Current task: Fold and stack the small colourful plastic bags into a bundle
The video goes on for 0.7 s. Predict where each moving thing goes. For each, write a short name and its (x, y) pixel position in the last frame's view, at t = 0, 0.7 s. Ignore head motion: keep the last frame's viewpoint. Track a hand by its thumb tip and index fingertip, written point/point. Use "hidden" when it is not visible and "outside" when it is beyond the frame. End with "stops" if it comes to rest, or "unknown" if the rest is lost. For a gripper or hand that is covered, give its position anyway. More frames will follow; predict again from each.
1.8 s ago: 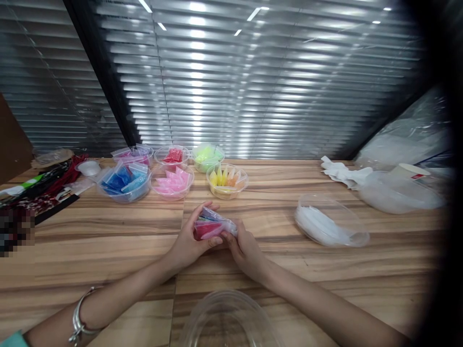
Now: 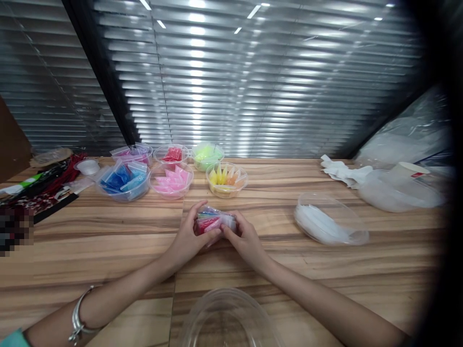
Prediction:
left hand: (220, 229)/(206, 201) (212, 216)/(207, 195)

